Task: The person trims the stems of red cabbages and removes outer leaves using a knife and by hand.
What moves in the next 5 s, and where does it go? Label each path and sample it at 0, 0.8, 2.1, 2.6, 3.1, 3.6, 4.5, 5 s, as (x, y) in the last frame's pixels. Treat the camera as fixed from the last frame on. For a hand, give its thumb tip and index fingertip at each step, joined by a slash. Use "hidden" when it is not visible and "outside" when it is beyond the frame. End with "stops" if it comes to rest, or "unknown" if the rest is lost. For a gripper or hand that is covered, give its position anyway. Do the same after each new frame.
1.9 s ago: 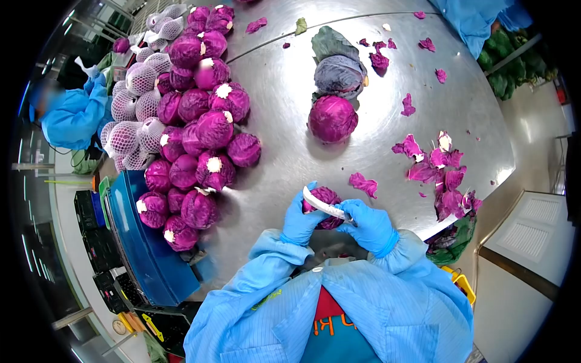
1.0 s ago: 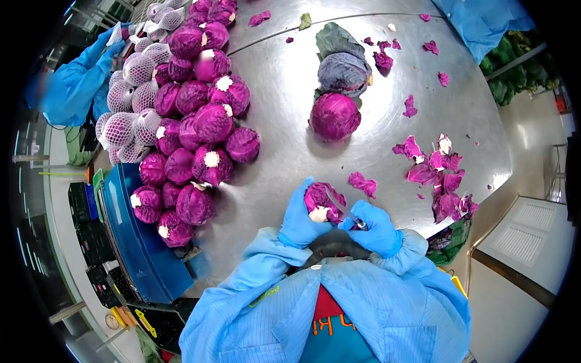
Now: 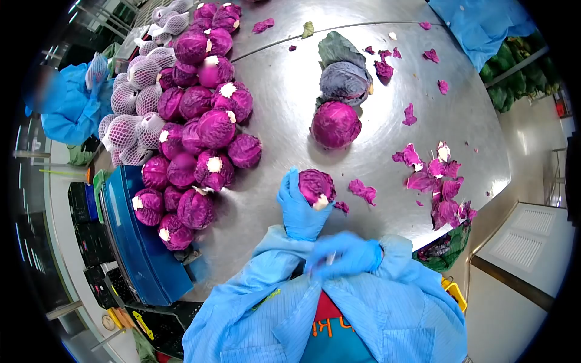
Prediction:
red cabbage: (315, 189) (316, 208) (308, 198) (313, 198) (312, 202) (311, 202) (321, 202) (328, 204)
curved knife with wooden handle: (320, 261) (363, 207) (337, 208) (355, 173) (354, 184) (371, 196) (373, 174) (374, 193)
left hand: (327, 200)/(292, 173) (316, 229)/(318, 184) (274, 192)/(316, 182) (290, 204)/(314, 183) (311, 231)/(307, 174) (282, 199)/(322, 188) (314, 207)/(316, 184) (331, 221)/(330, 190)
right hand: (319, 279)/(308, 267) (341, 217)/(341, 198) (333, 212)/(331, 186) (343, 188)/(343, 175) (341, 209)/(343, 203) (347, 202)/(350, 185) (352, 194)/(361, 175) (350, 200)/(351, 182)

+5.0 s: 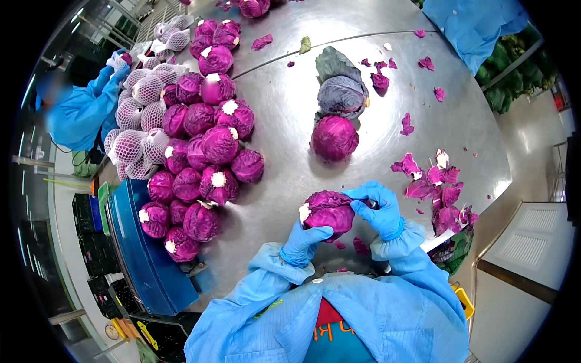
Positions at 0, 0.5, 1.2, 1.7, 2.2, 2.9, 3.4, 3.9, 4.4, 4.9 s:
red cabbage: (328, 215) (316, 210) (319, 214) (324, 213) (328, 215) (322, 211) (324, 211) (315, 213) (237, 145) (222, 80)
curved knife with wooden handle: (371, 203) (420, 189) (356, 200) (356, 209) (424, 170) (346, 204) (388, 183) (328, 211) (367, 197) (371, 200)
left hand: (331, 231)/(330, 202) (326, 227)/(314, 198) (335, 232)/(312, 198) (335, 233)/(328, 199) (331, 231)/(330, 200) (337, 232)/(317, 195) (335, 234)/(306, 190) (323, 228)/(301, 190) (218, 147)/(239, 137) (241, 85)/(221, 68)
right hand: (349, 211)/(349, 194) (381, 210)/(381, 186) (339, 219)/(340, 200) (347, 206)/(347, 195) (387, 175)/(393, 161) (338, 221)/(341, 211) (374, 178)/(375, 165) (325, 224)/(321, 214) (352, 209)/(345, 210) (358, 201)/(355, 199)

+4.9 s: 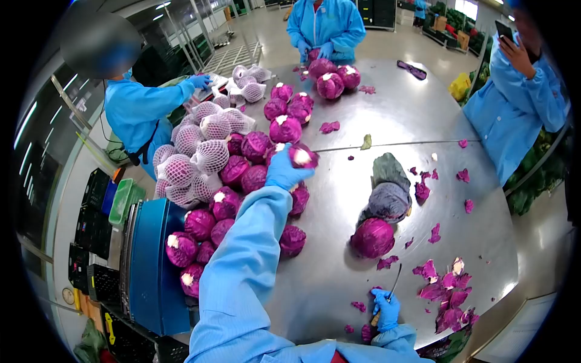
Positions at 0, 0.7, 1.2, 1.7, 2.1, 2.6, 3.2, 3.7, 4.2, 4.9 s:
red cabbage: (298, 159) (312, 152) (314, 164) stops
red cabbage: (372, 238) (372, 238) (372, 238) (359, 255) (339, 280) (359, 319) (350, 325) (336, 318) (337, 315) (340, 320)
curved knife with wooden handle: (389, 295) (388, 296) (389, 292) (378, 323) (436, 316) (379, 325) (427, 299) (369, 311) (357, 309) (389, 334)
left hand: (311, 169)/(297, 145) (322, 168)/(310, 135) (401, 219)/(394, 204) (374, 268)/(356, 237) (348, 300)/(326, 266) (363, 341)/(359, 310) (350, 345)/(351, 313) (341, 331)/(327, 296) (345, 322)/(333, 295) (343, 328)/(337, 300)
right hand: (379, 294)/(376, 292) (378, 294)/(375, 292) (389, 286)/(383, 276) (382, 313)/(373, 304) (447, 307)/(450, 299) (366, 328)/(376, 313) (423, 302)/(425, 303) (352, 325)/(358, 309) (355, 318)/(361, 307) (374, 336)/(381, 320)

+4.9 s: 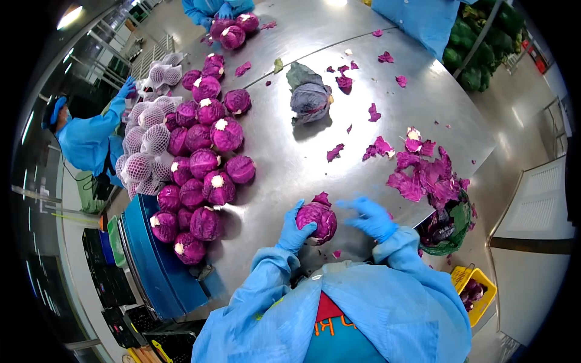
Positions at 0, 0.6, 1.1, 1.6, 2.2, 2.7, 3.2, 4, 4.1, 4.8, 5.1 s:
red cabbage: (316, 222) (322, 218) (324, 212) (325, 214) (317, 211) (311, 213) (317, 204) (317, 201) (315, 201) stops
curved knife with wooden handle: (361, 214) (335, 217) (358, 213) (336, 203) (328, 250) (346, 214) (329, 206) (338, 189) (333, 196) (324, 191) (335, 185)
left hand: (316, 225)/(300, 202) (323, 214)/(309, 196) (313, 195)/(311, 195) (325, 207)/(313, 189) (337, 221)/(311, 191) (332, 222)/(301, 192) (335, 219)/(300, 190) (337, 216)/(301, 189) (336, 216)/(301, 188) stops
right hand: (348, 221)/(345, 202) (340, 228)/(336, 217) (358, 228)/(360, 221) (335, 221)/(333, 197) (320, 262)/(317, 256) (344, 221)/(349, 222) (334, 212)/(340, 220) (338, 194)/(344, 208) (335, 202)/(345, 209) (329, 193)/(336, 209) (327, 194)/(336, 198)

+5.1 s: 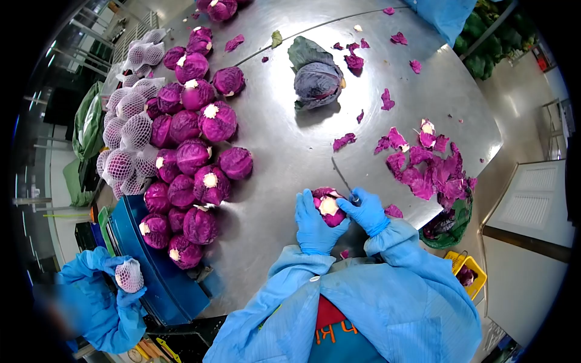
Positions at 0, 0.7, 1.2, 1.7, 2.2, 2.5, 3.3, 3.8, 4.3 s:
red cabbage: (327, 208) (316, 222) (313, 219) (316, 222) (339, 218) (342, 216) (318, 232) (328, 223) (321, 231)
curved knife with wooden handle: (348, 186) (357, 191) (325, 196) (385, 183) (366, 199) (384, 172) (395, 178) (324, 190) (379, 188)
left hand: (345, 218)/(306, 192) (327, 243)/(296, 205) (325, 221)/(292, 207) (331, 229)/(297, 214) (361, 228)/(339, 201) (363, 233)/(349, 198) (328, 252)/(307, 223) (343, 237)/(318, 202) (335, 243)/(312, 211)
right hand: (340, 198)/(348, 199) (345, 200)/(352, 178) (322, 210)/(328, 203) (375, 185)/(381, 170) (355, 213)/(353, 198) (374, 186)/(378, 179) (382, 181)/(390, 164) (325, 203)/(328, 199) (371, 187)/(377, 184)

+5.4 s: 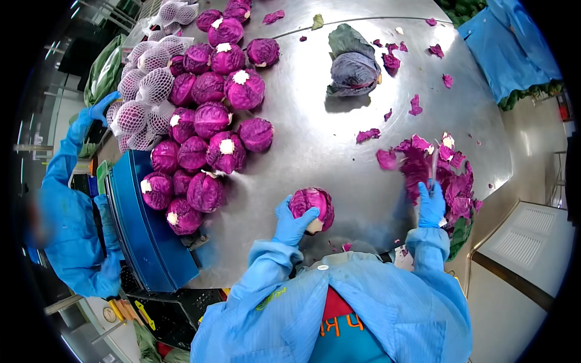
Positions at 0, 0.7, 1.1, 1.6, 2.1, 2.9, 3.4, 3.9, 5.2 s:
red cabbage: (310, 210) (316, 202) (321, 199) (326, 202) (326, 199) (324, 198) (316, 203) (304, 209) (293, 212)
curved knife with wooden handle: (432, 180) hidden hidden (333, 203) (336, 195) (356, 189) (331, 179) (347, 187) (392, 170)
pile of purple cabbage leaves: (438, 177) (455, 195) (437, 238) stops
left hand: (315, 212)/(291, 193) (326, 224)/(306, 182) (334, 218)/(304, 181) (341, 217)/(307, 182) (340, 212)/(310, 179) (338, 212)/(307, 181) (329, 218)/(304, 182) (320, 226)/(295, 186) (310, 226)/(278, 197)
right hand: (420, 185)/(428, 178) (440, 181)/(449, 165) (461, 223)/(471, 211) (340, 213)/(349, 221) (341, 200)/(344, 211) (342, 186)/(347, 190) (324, 193)/(318, 183) (331, 193)/(338, 170) (381, 167)/(380, 162)

